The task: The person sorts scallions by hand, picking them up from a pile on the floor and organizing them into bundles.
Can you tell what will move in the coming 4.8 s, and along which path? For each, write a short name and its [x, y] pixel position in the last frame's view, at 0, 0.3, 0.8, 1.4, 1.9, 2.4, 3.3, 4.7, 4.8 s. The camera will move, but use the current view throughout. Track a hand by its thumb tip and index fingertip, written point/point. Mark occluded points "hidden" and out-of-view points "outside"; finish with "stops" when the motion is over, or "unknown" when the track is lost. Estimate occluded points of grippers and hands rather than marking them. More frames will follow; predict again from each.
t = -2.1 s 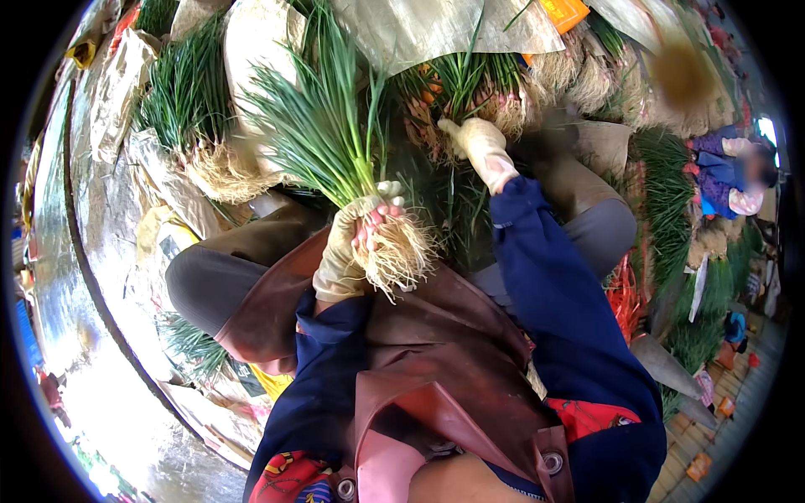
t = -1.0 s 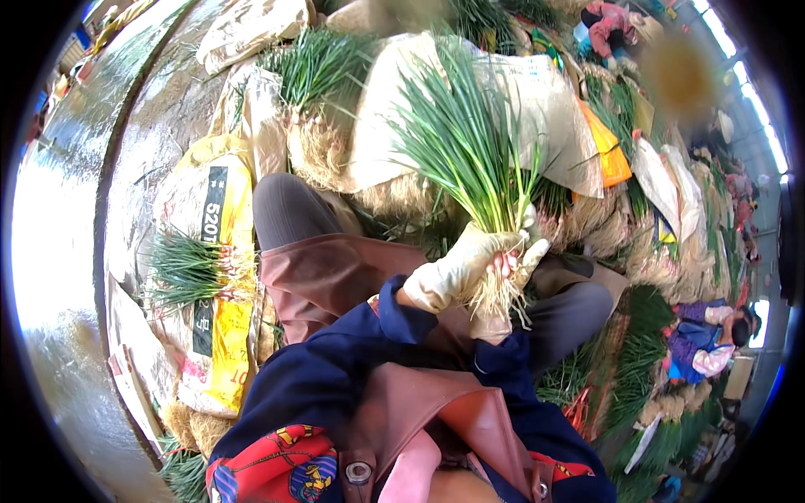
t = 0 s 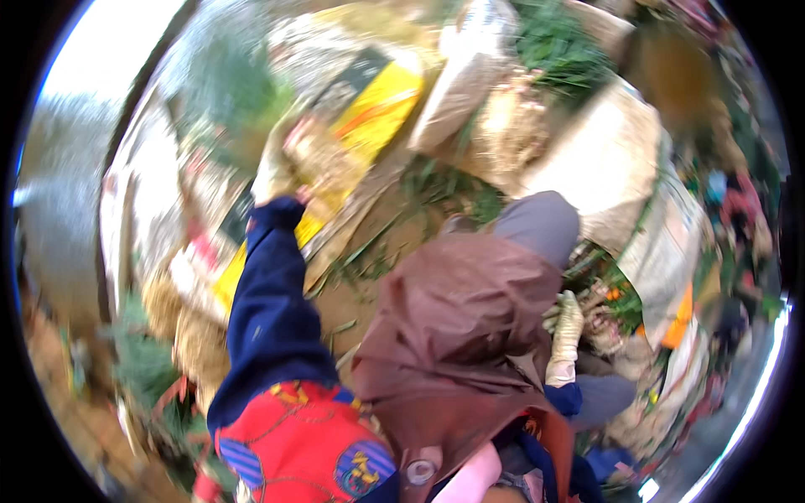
thick bunch of cleaned scallions: [270, 126] [291, 146] [297, 143] stops
white woven sack: [663, 258] [663, 258] [659, 245] [664, 212] [658, 212] [674, 252] [736, 102] outside [678, 362]
large heap of unsorted scallions: hidden hidden hidden [580, 212] [586, 195] [633, 194] [648, 279] stops
left hand: [290, 120]/[312, 116] [307, 167]/[322, 166] [338, 141]/[332, 121] [596, 191]/[586, 175] [585, 223]/[572, 172] [624, 216]/[615, 224] [751, 137]/[760, 120] [233, 207]/[223, 167] [355, 128]/[356, 80]
right hand: [571, 293]/[553, 295] [597, 290]/[583, 288] [630, 279]/[649, 267] [677, 259]/[676, 253] [688, 259]/[690, 249] [739, 347]/[744, 344] [665, 369]/[702, 313] [603, 293]/[616, 280] [608, 295]/[621, 289]

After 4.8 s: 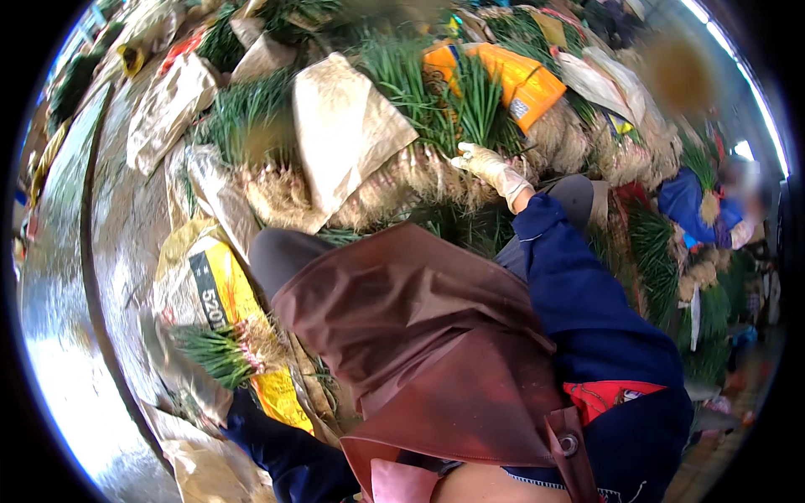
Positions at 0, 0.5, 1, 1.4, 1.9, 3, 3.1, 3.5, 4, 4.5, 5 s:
orange sack with beige lining: [503, 82] [503, 82] [503, 82] [469, 80] [516, 90] stops
large heap of unsorted scallions: [415, 113] [417, 109] [393, 104] [381, 117] [399, 112] [441, 85] [434, 89] [426, 83] [431, 100] [431, 109] [431, 109]
left hand: [165, 330]/[152, 315] [420, 161]/[389, 143] [380, 135]/[377, 144] [367, 132]/[373, 143] [364, 128]/[375, 137] [403, 112]/[406, 122] [404, 126]/[403, 132] [411, 133]/[406, 135] [414, 158]/[413, 157] [398, 185]/[397, 180] [392, 149]/[392, 156]
right hand: [452, 163]/[460, 144] [451, 143]/[487, 125] [394, 151]/[389, 137] [457, 144]/[448, 148] [547, 131]/[544, 121] [463, 112]/[476, 111] [451, 123]/[472, 121] [441, 120]/[468, 125] [448, 157]/[453, 157] [441, 154]/[448, 144] [454, 126]/[460, 129]

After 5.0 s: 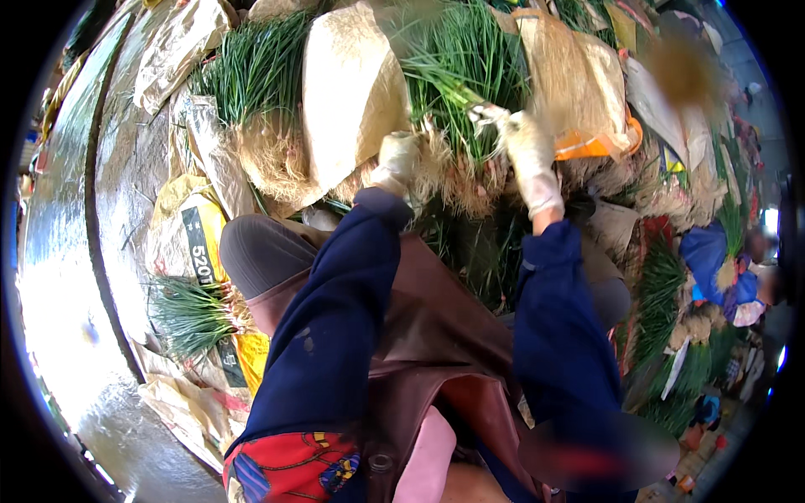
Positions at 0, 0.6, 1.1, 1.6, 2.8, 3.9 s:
small bunch of scallions: hidden [423, 183] [423, 181] [310, 239] [400, 198] [410, 203]
left hand: [422, 133]/[421, 138] [427, 231]/[413, 235] [410, 231]/[400, 232] [307, 263]/[328, 235] [422, 224]/[435, 224] [437, 241]/[440, 235]
right hand: [502, 123]/[508, 127] [445, 178]/[446, 146] [423, 215]/[419, 208] [518, 229]/[527, 217] [460, 181]/[459, 186] [500, 136]/[488, 133]

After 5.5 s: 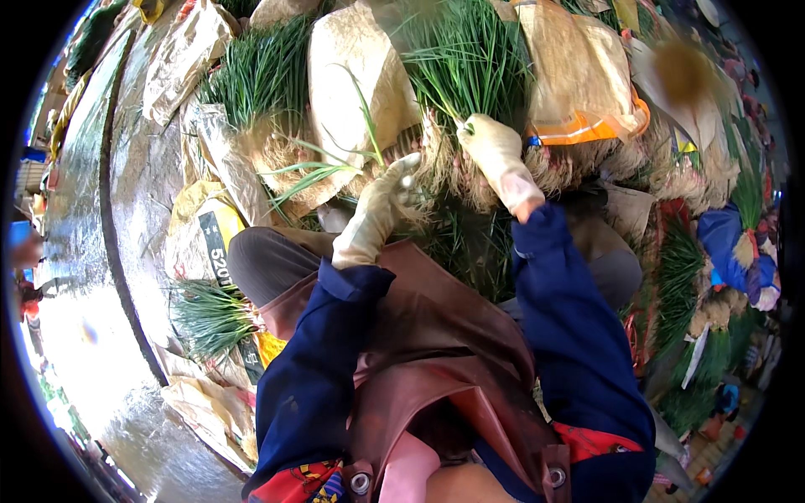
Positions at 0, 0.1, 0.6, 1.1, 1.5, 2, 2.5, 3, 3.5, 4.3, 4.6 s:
small bunch of scallions: [371, 170] [387, 167] [411, 176] [355, 174] [404, 159] [387, 166] [397, 185] [409, 186] [422, 197] [373, 208] [366, 168]
left hand: [406, 160]/[419, 161] [421, 164]/[434, 164] [428, 189]/[441, 189] [370, 174]/[376, 183] [429, 167]/[436, 170] [414, 171]/[422, 168] [415, 206]/[422, 209] [432, 200]/[436, 198] [426, 217]/[445, 216] [373, 217]/[388, 217] [404, 183]/[409, 179]
right hand: [461, 135]/[472, 135] [461, 155]/[464, 157] [433, 151]/[430, 157] [463, 162]/[474, 161] [440, 183]/[451, 181] [465, 151]/[468, 149] [423, 182]/[436, 184] [470, 204]/[479, 206] [440, 181]/[439, 160] [493, 148]/[499, 158] [482, 128]/[487, 133]

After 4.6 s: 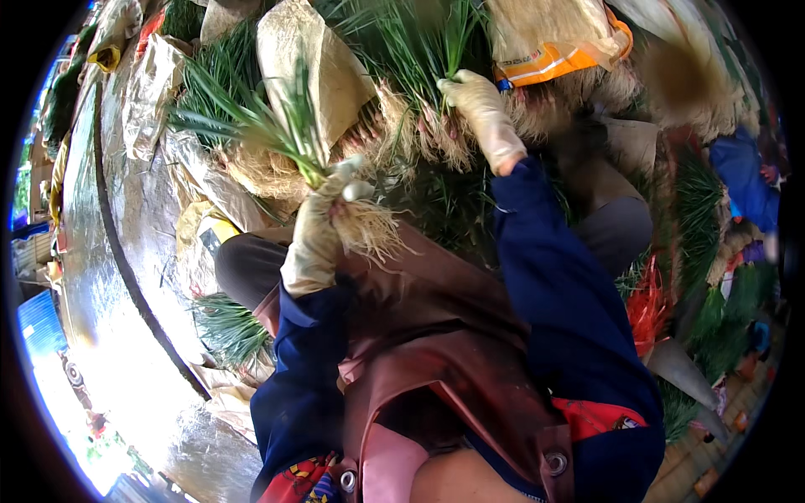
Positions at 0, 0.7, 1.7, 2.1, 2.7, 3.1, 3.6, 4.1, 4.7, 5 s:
small bunch of scallions: [312, 163] [375, 156] [352, 149] [359, 155] [347, 190] [354, 162] [360, 162] [376, 162] [357, 161] [378, 143]
left hand: [351, 168]/[362, 161] [389, 166]/[407, 170] [386, 149]/[393, 150] [395, 166]/[404, 162] [363, 210]/[374, 209] [388, 167]/[400, 163] [396, 168]/[406, 165] [400, 173]/[419, 170] [376, 173]/[391, 161] [405, 154]/[416, 150]
right hand: [441, 85]/[449, 89] [405, 155]/[402, 127] [414, 139]/[424, 135] [385, 134]/[395, 138] [434, 176]/[448, 169] [419, 125]/[433, 124] [431, 153]/[447, 149] [397, 146]/[392, 156] [431, 123]/[444, 119] [411, 161]/[419, 164]

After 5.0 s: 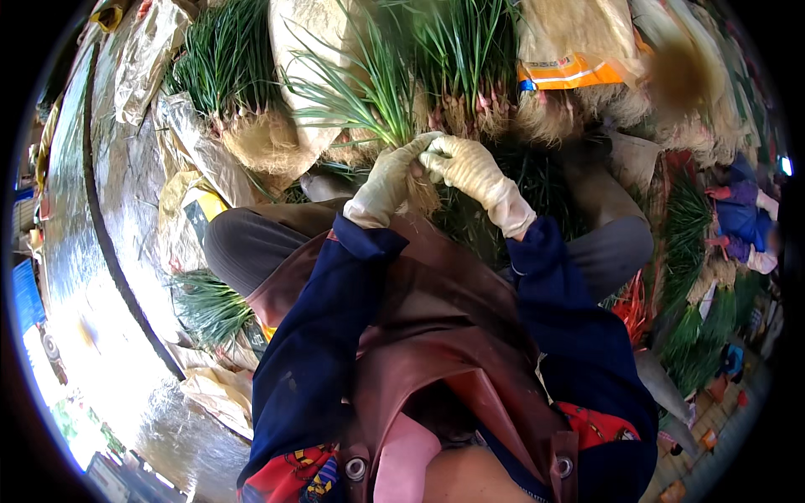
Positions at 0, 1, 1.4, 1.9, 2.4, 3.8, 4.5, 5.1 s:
small bunch of scallions: [392, 126] [393, 131] [397, 137] [399, 152] [330, 158] [378, 132] [379, 129] [409, 142]
left hand: [420, 141]/[431, 138] [413, 146]/[421, 158] [423, 156]/[434, 154] [409, 177]/[434, 167] [328, 172]/[368, 166] [400, 144]/[411, 140] [406, 137]/[415, 136] [428, 166]/[440, 162]
right hand: [426, 149]/[433, 153] [421, 173]/[424, 174] [428, 115]/[429, 122] [428, 121]/[410, 121] [444, 163]/[460, 160] [440, 124]/[440, 130] [512, 59]/[511, 65] [507, 119]/[513, 117]

